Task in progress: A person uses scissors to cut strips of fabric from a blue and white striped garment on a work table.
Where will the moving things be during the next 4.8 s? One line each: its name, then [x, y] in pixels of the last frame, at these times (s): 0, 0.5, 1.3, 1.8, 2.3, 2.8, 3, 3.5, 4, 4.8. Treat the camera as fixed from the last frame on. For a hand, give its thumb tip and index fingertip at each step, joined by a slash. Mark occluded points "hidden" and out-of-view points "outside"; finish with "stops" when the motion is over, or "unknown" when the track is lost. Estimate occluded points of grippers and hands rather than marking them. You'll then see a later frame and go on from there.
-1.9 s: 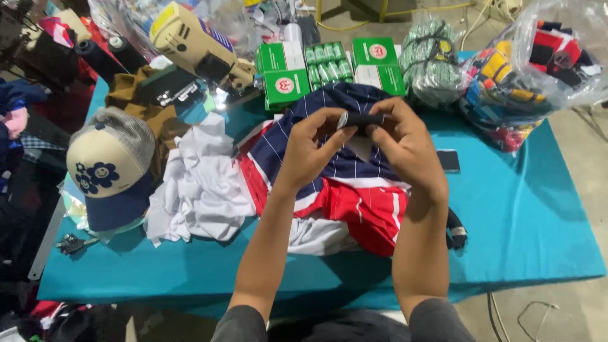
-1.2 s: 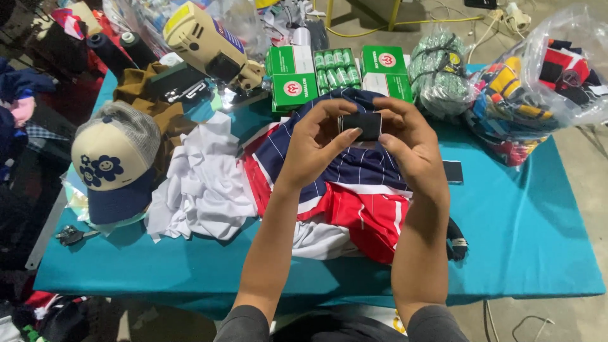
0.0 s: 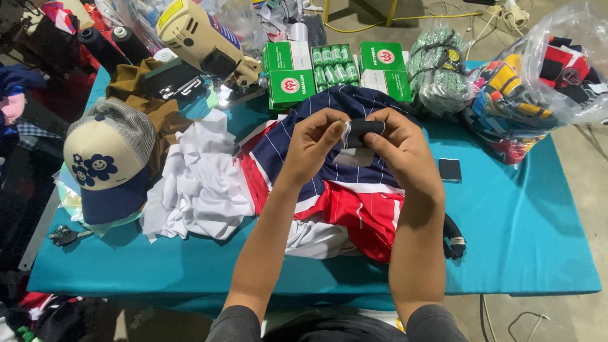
black fabric strip with white edges: [362, 134] [363, 128] [358, 133] [358, 130] [357, 136] [354, 130] [357, 128] [361, 112] [357, 114] [356, 117]
left hand: [343, 124]/[352, 126] [352, 136]/[356, 125] [352, 137]/[353, 120] [352, 132]/[354, 126] [349, 134]/[354, 120] [349, 134]/[353, 121] [352, 133]/[355, 126] [362, 144]/[352, 96] [357, 133]/[352, 95] [358, 130]/[355, 95]
right hand: [363, 135]/[361, 126] [366, 135]/[364, 125] [362, 145]/[362, 120] [361, 144]/[361, 125] [372, 147]/[360, 129] [361, 141]/[357, 129] [364, 137]/[360, 128] [365, 119]/[365, 117] [353, 122]/[355, 120] [358, 122]/[357, 120]

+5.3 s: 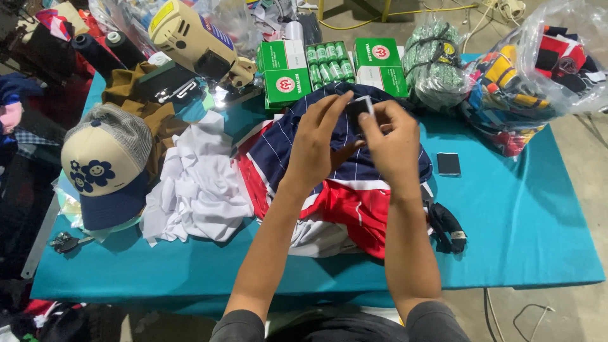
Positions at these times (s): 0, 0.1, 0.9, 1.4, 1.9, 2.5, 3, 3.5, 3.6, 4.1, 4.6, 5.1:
black fabric strip with white edges: [359, 109] [375, 105] hidden hidden hidden hidden hidden hidden hidden hidden hidden hidden
black fabric strip with white edges: [448, 163] [448, 163] [448, 163] [448, 163] [443, 163] [349, 124] [355, 117] [339, 120] [344, 121] [335, 118] [332, 122] [331, 123]
left hand: [363, 136]/[351, 94] [358, 135]/[345, 96] [321, 130]/[321, 129] [321, 130]/[322, 130] [320, 129]/[321, 129] [338, 109]/[352, 104] [349, 125]/[352, 115] [340, 125]/[333, 122] [343, 132]/[334, 128] [341, 128]/[331, 102] [341, 133]/[338, 100] [336, 131]/[339, 106]
right hand: [362, 115]/[362, 115] [378, 111]/[378, 111] [551, 59]/[561, 49] [477, 130]/[479, 129] [445, 162]/[455, 160] [354, 128]/[357, 117] [354, 130]/[357, 127] [350, 129]/[359, 127] [353, 129]/[359, 127] [360, 121]/[368, 113] [348, 125]/[347, 129] [350, 132]/[358, 115]

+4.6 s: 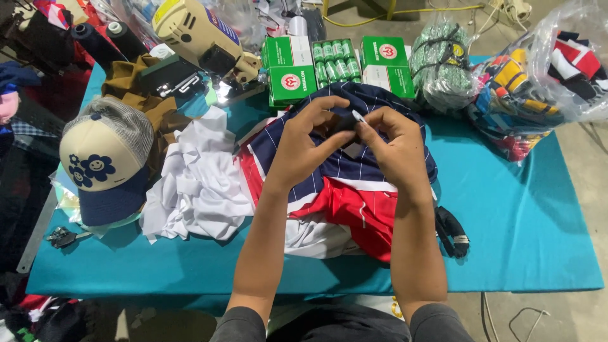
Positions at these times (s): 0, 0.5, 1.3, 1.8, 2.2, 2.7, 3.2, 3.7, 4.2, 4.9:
black fabric strip with white edges: [348, 123] [349, 124] [357, 126] [357, 134] [355, 134] [357, 135] [361, 131] [360, 129] [358, 133] [363, 131]
left hand: [350, 134]/[349, 99] [346, 131]/[350, 106] [353, 131]/[352, 118] [355, 140]/[355, 126] [353, 129]/[356, 131] [359, 130]/[359, 131] [359, 131]/[360, 130] [354, 127]/[360, 125] [351, 128]/[356, 129] [354, 144]/[361, 104]
right hand: [356, 125]/[356, 130] [359, 133]/[367, 115] [361, 141]/[358, 127] [365, 130]/[360, 129] [362, 132]/[358, 130] [366, 135]/[366, 123] [369, 129]/[370, 118] [367, 130]/[366, 125] [374, 121]/[367, 130] [377, 121]/[371, 132]

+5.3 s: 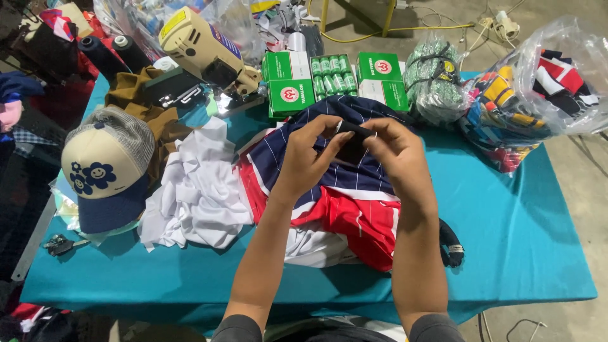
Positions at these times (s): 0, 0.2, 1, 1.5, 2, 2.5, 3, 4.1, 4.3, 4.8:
left hand: [345, 136]/[348, 129] [345, 131]/[350, 129] [338, 123]/[352, 136] [343, 121]/[342, 107] [355, 137]/[348, 132] [351, 132]/[351, 134] [358, 136]/[355, 112] [349, 135]/[349, 129] [345, 127]/[347, 136] [353, 138]/[352, 135]
right hand: [368, 140]/[362, 129] [362, 142]/[359, 136] [363, 136]/[361, 128] [346, 145]/[369, 88] [358, 143]/[350, 138] [354, 145]/[351, 138] [354, 144]/[357, 122] [356, 133]/[353, 133] [348, 138]/[347, 136] [355, 146]/[356, 132]

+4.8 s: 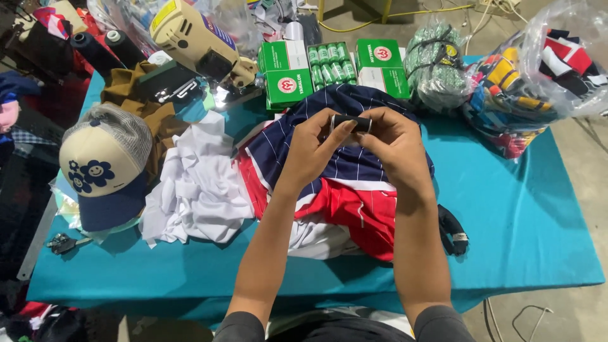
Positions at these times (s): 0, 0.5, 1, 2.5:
black fabric strip with white edges: [351, 123] [358, 128] [360, 133] [361, 128]
left hand: [351, 128]/[350, 125] [348, 128]/[349, 127] [354, 141]/[359, 120] [355, 132]/[355, 128]
right hand: [354, 136]/[354, 122] [358, 140]/[363, 113] [363, 128]/[364, 109] [363, 141]/[361, 121]

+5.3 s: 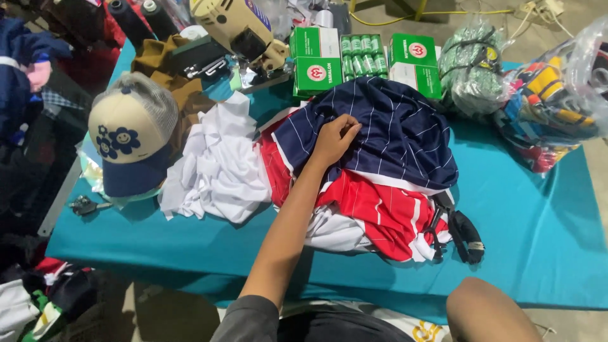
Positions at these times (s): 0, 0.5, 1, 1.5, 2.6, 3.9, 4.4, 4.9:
navy garment with white pinstripes: [375, 135] [371, 126] [378, 128] [397, 135] [392, 154] [407, 155] [409, 152] [406, 132]
black-handled scissors: [457, 232] [457, 232] [457, 232] [457, 232] [457, 232] [458, 220] [467, 220] [460, 211]
left hand: [358, 126]/[358, 128] [357, 125]/[357, 127] [347, 145]/[360, 130] [287, 148]/[309, 141] [307, 188]/[325, 178] [340, 166]/[334, 163] [342, 157]/[347, 166] [324, 111]/[336, 110]

